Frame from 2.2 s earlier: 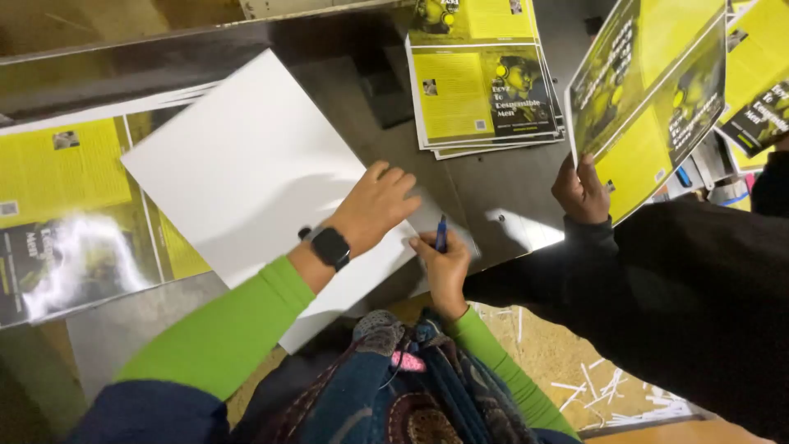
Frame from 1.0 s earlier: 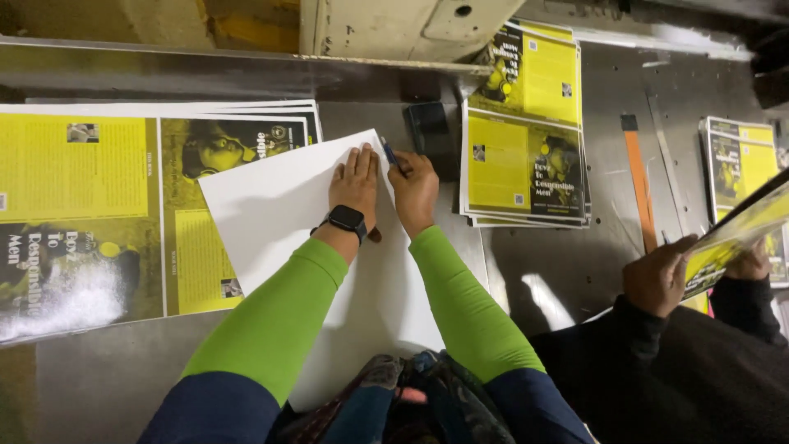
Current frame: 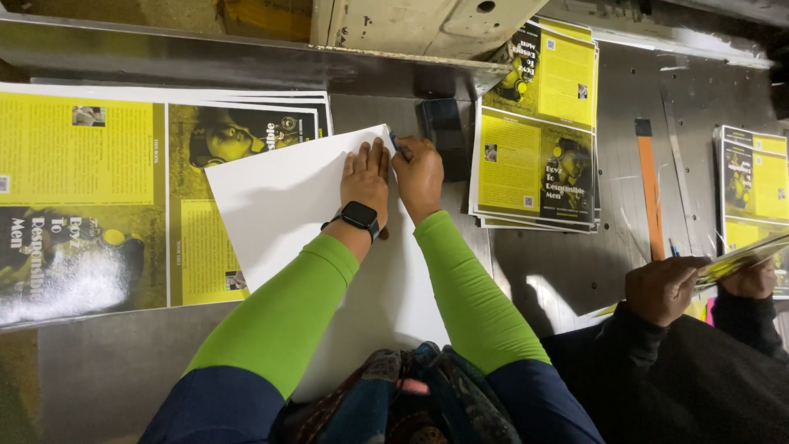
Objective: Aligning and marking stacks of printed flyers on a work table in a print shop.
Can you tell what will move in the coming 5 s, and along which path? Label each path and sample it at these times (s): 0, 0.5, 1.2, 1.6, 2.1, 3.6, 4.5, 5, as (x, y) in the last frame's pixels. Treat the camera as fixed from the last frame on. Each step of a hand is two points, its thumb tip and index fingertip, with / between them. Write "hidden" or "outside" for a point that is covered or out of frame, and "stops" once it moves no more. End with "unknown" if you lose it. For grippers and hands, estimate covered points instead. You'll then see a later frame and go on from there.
blue craft knife: (397, 144) (408, 172) (438, 252) (455, 296) (473, 353) (481, 332) (535, 266) (492, 370)
yellow and black flyer sheet with white back: (335, 259) (331, 259) (326, 251) (321, 245) (317, 243) (350, 263) (379, 331) (336, 275)
left hand: (368, 204)/(384, 150) (367, 200)/(385, 148) (384, 235)/(386, 144) (382, 231)/(387, 143) (383, 236)/(385, 148) (403, 145)/(392, 141) (494, 228)/(488, 224) (422, 149)/(404, 147)
right hand: (399, 155)/(397, 142) (410, 184)/(407, 170) (442, 263)/(437, 246) (458, 308)/(454, 290) (474, 359)/(469, 343) (466, 342)/(470, 339) (494, 269)/(506, 269) (477, 372)/(480, 371)

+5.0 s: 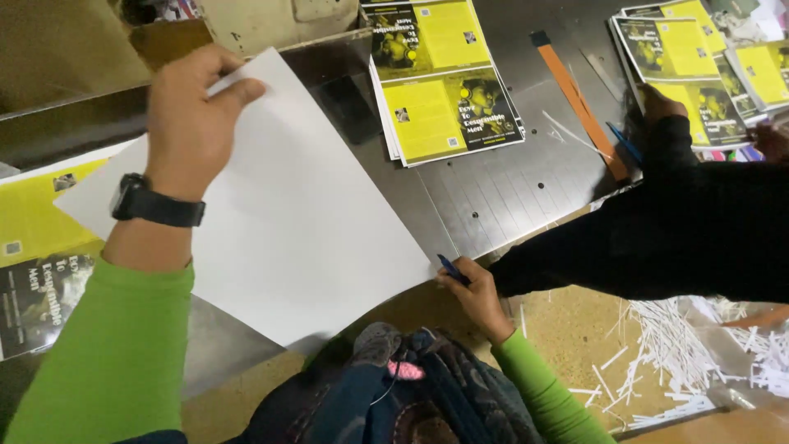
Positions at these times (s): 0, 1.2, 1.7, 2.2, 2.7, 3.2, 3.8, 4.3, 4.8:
blue craft knife: (451, 270) (423, 276) (432, 253) (471, 243) (461, 219) (483, 215) (477, 219) (480, 226) (494, 304)
yellow and black flyer sheet with white back: (265, 210) (203, 303) (248, 256) (321, 199) (335, 200) (338, 198) (333, 201) (332, 189) (327, 186)
right hand: (439, 276)/(442, 275) (415, 262)/(379, 265) (400, 274)/(402, 255) (438, 256)/(440, 242) (429, 239)/(446, 213) (459, 214)/(455, 213) (453, 219)/(453, 213) (463, 223)/(464, 214) (476, 322)/(475, 306)

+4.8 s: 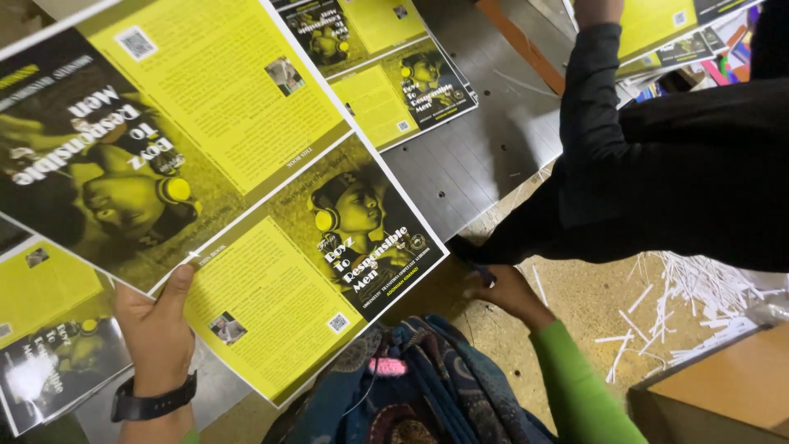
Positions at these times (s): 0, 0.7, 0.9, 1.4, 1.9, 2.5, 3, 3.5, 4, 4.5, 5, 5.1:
blue craft knife: (481, 271) (440, 245) (449, 239) (455, 235) (518, 179) (515, 211) (468, 153) (437, 105) (386, 200) (361, 207) (339, 209) (311, 200)
yellow and black flyer sheet with white back: (261, 203) (306, 182) (324, 180) (340, 157) (297, 215) (402, 150) (401, 65) (350, 44) (336, 52) stops
yellow and black flyer sheet with white back: (74, 314) (74, 314) (74, 314) (74, 314) (74, 314) (74, 314) (74, 314) (40, 299) (39, 299) outside (185, 284) (169, 279)
left hand: (187, 264)/(153, 242) (261, 231)/(227, 222) (273, 229)/(246, 239) (317, 240)/(287, 220) (178, 210)/(207, 190) (169, 250)/(169, 238) (239, 305)/(199, 262) (229, 306)/(232, 297) (224, 309)/(223, 305) (66, 208)/(73, 161) (257, 195)/(259, 173) (254, 199)/(261, 175)
right hand: (466, 294)/(462, 279) (409, 254)/(418, 256) (417, 246)/(431, 254) (423, 241)/(440, 248) (469, 190)/(511, 136) (480, 211)/(487, 210) (445, 144)/(457, 148) (407, 112)/(414, 116) (368, 216)/(370, 207) (363, 223)/(357, 216) (342, 218)/(339, 201) (316, 208)/(309, 193)

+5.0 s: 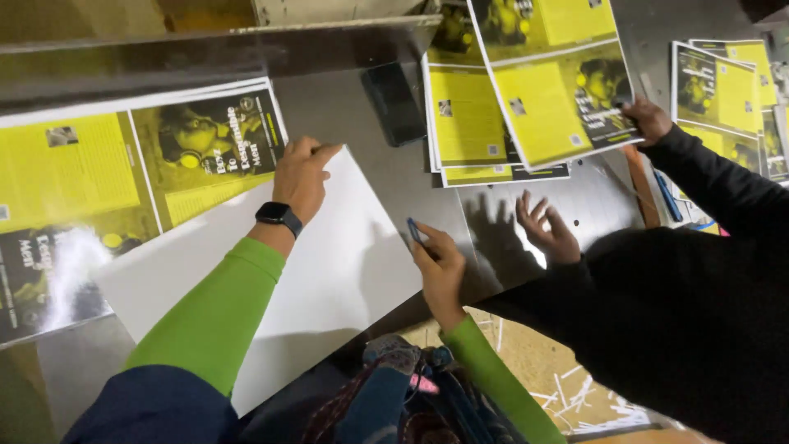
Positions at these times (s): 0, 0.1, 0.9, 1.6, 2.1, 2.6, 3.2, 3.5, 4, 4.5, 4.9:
blue craft knife: (415, 233) (391, 211) (359, 164) (367, 173) (395, 224) (440, 294) (441, 235) (423, 173) (434, 262) (514, 330) (528, 330)
yellow and black flyer sheet with white back: (265, 274) (260, 272) (252, 267) (253, 266) (245, 269) (256, 269) (277, 298) (267, 310) (262, 273) (219, 181) (308, 221)
left hand: (324, 172)/(337, 151) (322, 176)/(340, 155) (321, 185)/(339, 161) (339, 186)/(341, 158) (362, 208)/(340, 155) (362, 208)/(338, 152) (356, 187)/(354, 175) (375, 189)/(374, 189) (344, 150)/(345, 150) (397, 216)/(391, 228) (410, 277)/(411, 285)
right hand: (414, 243)/(419, 225) (392, 221)/(393, 203) (363, 175)/(356, 156) (372, 183)/(364, 168) (403, 235)/(395, 221) (441, 303)/(434, 280) (426, 238)/(428, 231) (390, 182)/(396, 182) (409, 267)/(412, 267) (503, 338)/(499, 326) (522, 340)/(521, 326)

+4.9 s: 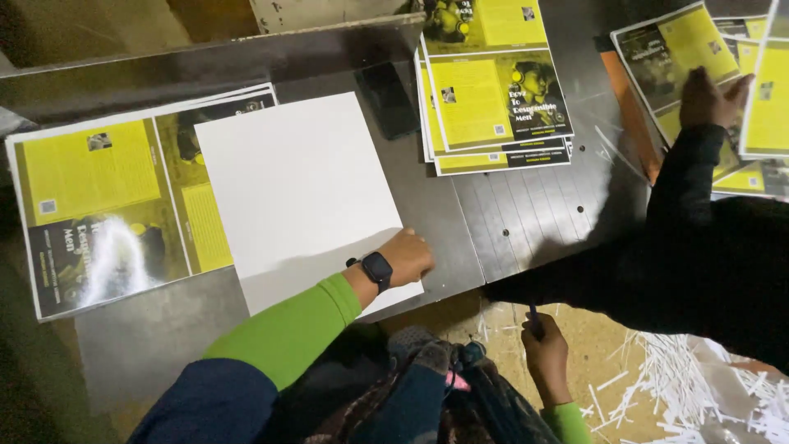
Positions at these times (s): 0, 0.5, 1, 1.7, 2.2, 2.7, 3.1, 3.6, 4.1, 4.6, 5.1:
blue craft knife: (535, 322) (462, 278) (412, 272) (450, 293) (452, 294) (396, 286) (379, 287) (398, 260) (394, 224) (337, 145) (311, 119)
yellow and black flyer sheet with white back: (306, 207) (308, 215) (304, 212) (241, 182) (180, 208) (196, 219) (210, 218) (239, 249) (242, 239) (241, 240) (246, 249)
left hand: (413, 268)/(413, 275) (236, 244)/(220, 228) (248, 274)/(246, 277) (183, 294)/(168, 277) (140, 344)/(126, 333) (118, 313)/(114, 299) (99, 290)/(92, 268) (149, 227)/(165, 210) (295, 188)/(290, 148) (335, 188)/(328, 151) (328, 197)/(306, 130)
right hand: (529, 332)/(528, 318) (455, 283)/(450, 271) (417, 281)/(405, 264) (441, 297)/(436, 288) (433, 300)/(432, 291) (374, 294)/(382, 298) (360, 294)/(363, 290) (395, 273)/(393, 256) (395, 238)/(401, 224) (340, 158)/(343, 143) (316, 128)/(309, 113)

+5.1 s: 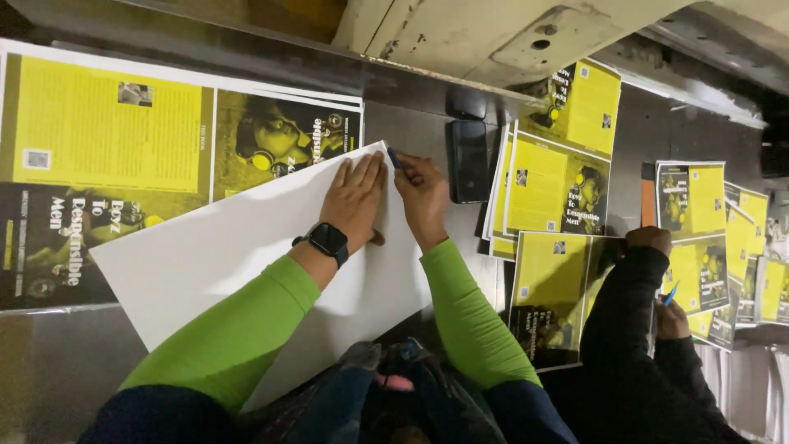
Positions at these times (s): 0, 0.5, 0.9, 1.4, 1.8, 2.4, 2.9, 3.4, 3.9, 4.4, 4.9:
blue craft knife: (396, 159) (395, 158) (400, 171) (421, 223) (437, 261) (458, 309) (471, 318) (461, 216) (481, 222) (474, 319) (500, 330)
yellow and black flyer sheet with white back: (274, 274) (273, 270) (274, 272) (269, 265) (266, 261) (263, 256) (273, 270) (320, 290) (329, 297) (309, 302) (315, 334)
left hand: (378, 241)/(383, 165) (371, 232)/(382, 165) (376, 225)/(383, 166) (383, 236)/(382, 166) (394, 249)/(384, 165) (395, 246)/(383, 159) (388, 210)/(371, 147) (402, 194)/(400, 187) (406, 200)/(404, 198) (395, 207)/(391, 205) (397, 235)/(392, 232)
right hand: (396, 170)/(396, 153) (398, 170)/(396, 154) (405, 182)/(402, 170) (425, 231)/(420, 219) (439, 271)/(436, 259) (455, 315)/(452, 300) (470, 328)/(472, 311) (441, 214)/(450, 209) (455, 225)/(459, 226) (455, 326)/(457, 324) (478, 335)/(477, 337)

